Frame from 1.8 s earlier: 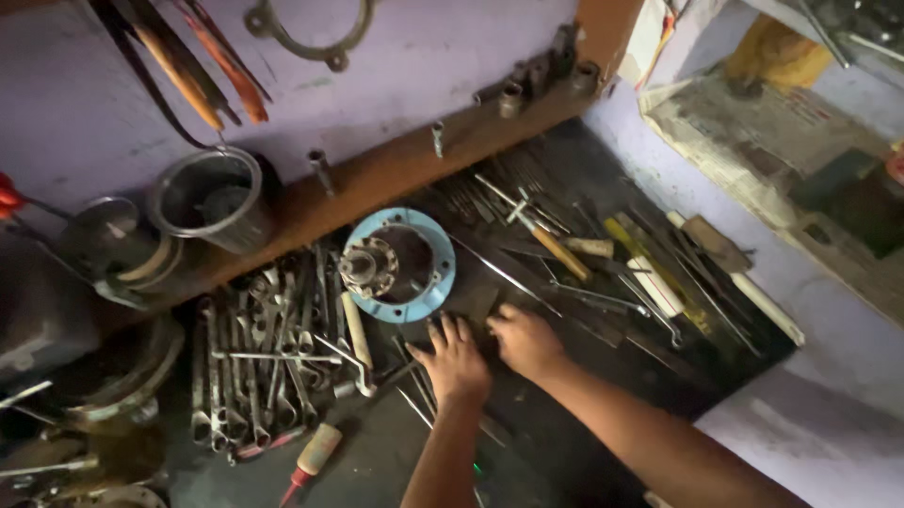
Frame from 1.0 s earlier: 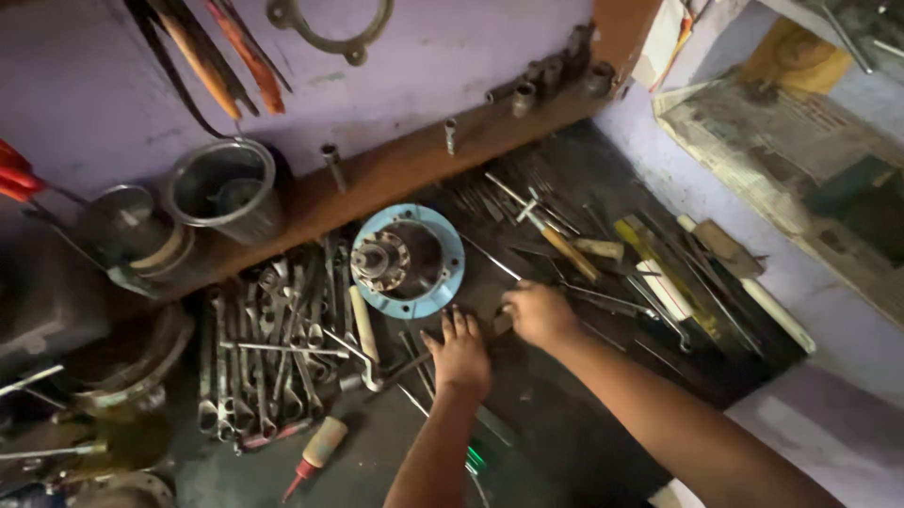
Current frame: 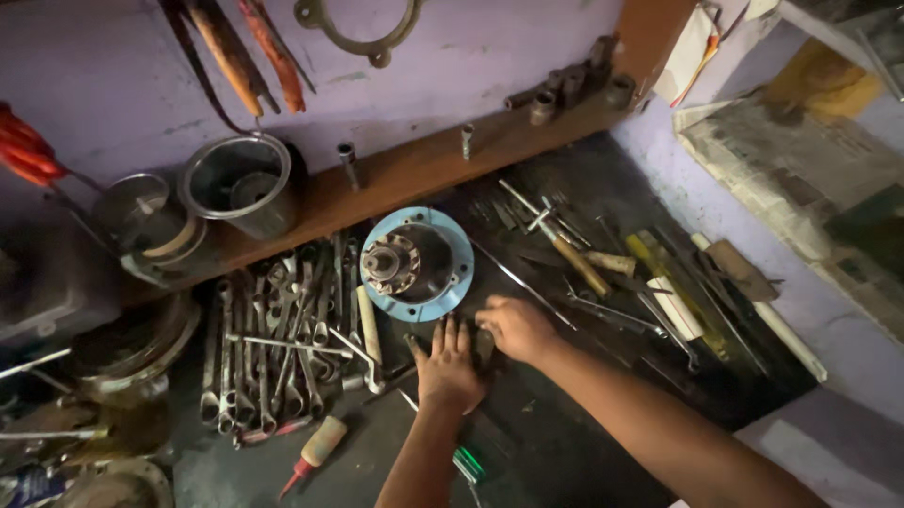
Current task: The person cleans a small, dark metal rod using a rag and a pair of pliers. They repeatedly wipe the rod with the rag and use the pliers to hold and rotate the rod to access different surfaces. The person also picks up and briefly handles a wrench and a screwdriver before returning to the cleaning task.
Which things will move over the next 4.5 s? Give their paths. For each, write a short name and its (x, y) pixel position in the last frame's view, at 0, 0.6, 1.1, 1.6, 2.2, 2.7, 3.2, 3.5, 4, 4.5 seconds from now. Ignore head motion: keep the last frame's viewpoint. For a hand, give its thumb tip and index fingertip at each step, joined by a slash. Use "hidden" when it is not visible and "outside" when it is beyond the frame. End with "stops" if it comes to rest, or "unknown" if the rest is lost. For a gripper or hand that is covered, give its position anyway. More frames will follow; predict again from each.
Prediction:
small dark abrasive rag: hidden hidden (495, 325) hidden hidden hidden hidden (511, 313) hidden hidden
left hand: (500, 366)/(461, 318) (497, 369)/(461, 318) (496, 371)/(459, 320) (488, 386)/(443, 327) (485, 391)/(438, 333) stops
right hand: (488, 327)/(480, 320) (482, 347)/(471, 344) (493, 326)/(485, 322) (488, 334)/(480, 329) (489, 332)/(480, 323) (493, 341)/(481, 341) (494, 330)/(491, 323) (510, 313)/(498, 300) (489, 334)/(484, 328) (494, 332)/(486, 324)

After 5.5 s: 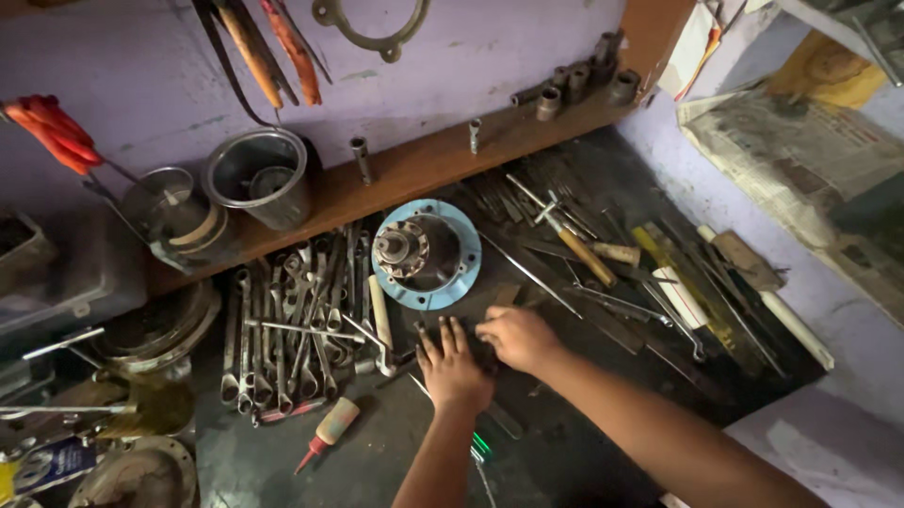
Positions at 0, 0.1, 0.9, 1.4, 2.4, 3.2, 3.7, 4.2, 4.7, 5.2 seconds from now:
large metal tin snips: (484, 340) (490, 330) (480, 336) (483, 336) (497, 333) (487, 313) (486, 312) (488, 307) (486, 310) (482, 317)
small dark abrasive rag: hidden hidden hidden (484, 329) hidden (537, 341) (521, 322) (499, 328) (504, 333) hidden
hammer with cream handle: (381, 320) (381, 320) (381, 320) (381, 320) (381, 320) (364, 300) stops
left hand: (494, 361)/(450, 317) (500, 352)/(447, 316) (496, 362)/(453, 318) (498, 363)/(455, 320) (497, 368)/(461, 322) (468, 352)/(466, 350) (485, 349)/(457, 327) (484, 348)/(439, 312) stops
right hand: (488, 338)/(480, 331) (502, 335)/(492, 326) (478, 327)/(478, 322) (485, 330)/(480, 322) (535, 365)/(488, 318) (528, 352)/(513, 325) (519, 333)/(517, 314) (493, 346)/(481, 311) (494, 345)/(481, 318) (523, 307)/(523, 291)

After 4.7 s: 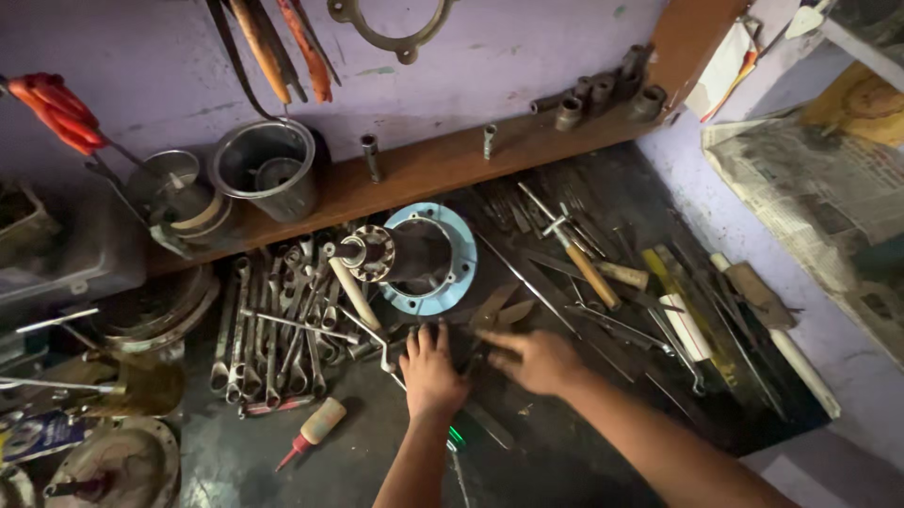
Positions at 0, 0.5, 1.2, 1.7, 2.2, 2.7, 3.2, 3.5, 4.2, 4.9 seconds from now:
large metal tin snips: (482, 323) (477, 330) (480, 324) (480, 324) (479, 322) (489, 266) (472, 237) (487, 247) (484, 250) (453, 256)
small dark abrasive rag: (497, 351) hidden hidden (507, 321) (546, 314) (529, 328) (508, 345) stops
left hand: (474, 365)/(438, 319) (476, 366)/(436, 323) (480, 358)/(439, 319) (479, 358)/(440, 322) (477, 361)/(432, 321) (480, 319)/(468, 313) (483, 312)/(461, 303) (475, 338)/(474, 316) (513, 333)/(510, 340) (466, 309)/(472, 346)
right hand: (486, 361)/(476, 332) (519, 324)/(521, 307) (525, 319)/(521, 302) (500, 321)/(502, 307) (542, 323)/(544, 298) (510, 349)/(530, 304) (497, 328)/(505, 319) (517, 349)/(527, 329) (556, 373)/(537, 343) (581, 400)/(471, 361)

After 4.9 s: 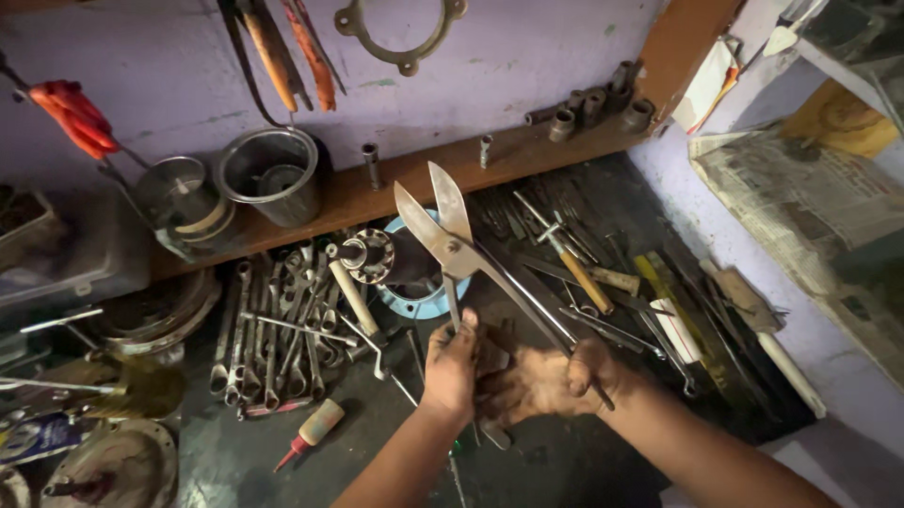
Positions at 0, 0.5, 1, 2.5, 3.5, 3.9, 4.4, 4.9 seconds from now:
large metal tin snips: (458, 257) (456, 256) (466, 264) (490, 246) (503, 296) (463, 296) (464, 304) (500, 325)
left hand: (470, 308)/(475, 344) (471, 313)/(468, 349) (471, 319)/(470, 357) (500, 306)/(513, 326) (525, 298)/(519, 283) (498, 282)/(476, 286) (494, 287)/(485, 291) (525, 327)/(509, 303)
right hand: (579, 392)/(474, 357) (529, 363)/(515, 350) (546, 340)/(560, 367) (538, 328)/(543, 374) (492, 325)/(496, 300) (485, 312)/(488, 302) (466, 305)/(479, 294) (500, 358)/(506, 341)

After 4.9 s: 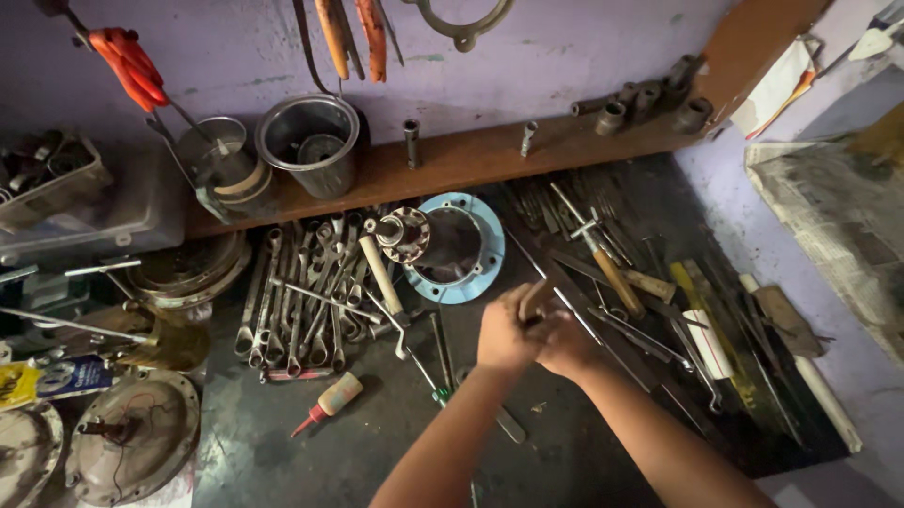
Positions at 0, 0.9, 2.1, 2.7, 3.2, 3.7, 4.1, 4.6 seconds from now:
large metal tin snips: (527, 315) (526, 333) (498, 308) (520, 297) (547, 326) (506, 248) (540, 280) (512, 307)
silver ring wrench: (695, 364) (695, 364) (695, 364) (695, 364) (695, 364) (695, 364) (695, 364) (698, 330)
left hand: (558, 320)/(543, 293) (563, 345)/(558, 331) (525, 341)/(513, 313) (549, 330)/(545, 313) (558, 337)/(565, 323) (558, 305)/(539, 295) (522, 328)/(497, 306) (482, 334)/(486, 307)
right hand: (520, 347)/(528, 331) (516, 347)/(512, 325) (512, 347)/(512, 328) (510, 337)/(504, 317) (543, 358)/(535, 333) (521, 346)/(524, 327) (686, 346)/(706, 320) (704, 348)/(704, 341)

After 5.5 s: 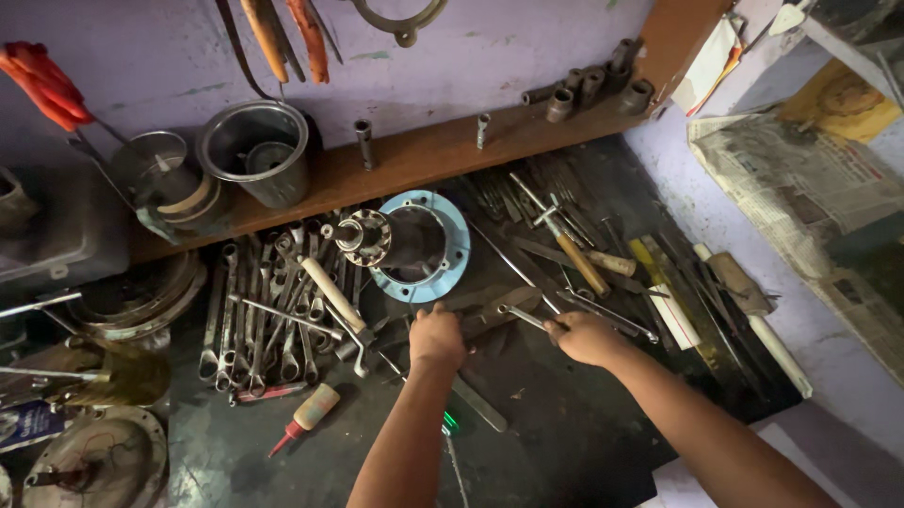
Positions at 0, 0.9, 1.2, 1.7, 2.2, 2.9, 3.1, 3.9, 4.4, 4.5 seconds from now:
silver ring wrench: (547, 327) (552, 308) (552, 292) (585, 283) (607, 310) (563, 326) (556, 330) (561, 359) (554, 341) (552, 335)
left hand: (470, 354)/(458, 325) (473, 350)/(458, 325) (466, 353)/(455, 330) (465, 354)/(453, 324) (467, 358)/(460, 321) (425, 358)/(423, 341) (423, 352)/(423, 348) (440, 344)/(435, 338) (451, 341)/(441, 324) (450, 340)/(447, 325)
right hand: (546, 325)/(555, 329) (548, 309)/(555, 311) (543, 294)/(548, 293) (568, 295)/(555, 280) (561, 309)/(562, 298) (535, 306)/(541, 316) (532, 309)/(538, 316) (523, 329)/(530, 348) (523, 323)/(530, 338) (521, 321)/(531, 335)

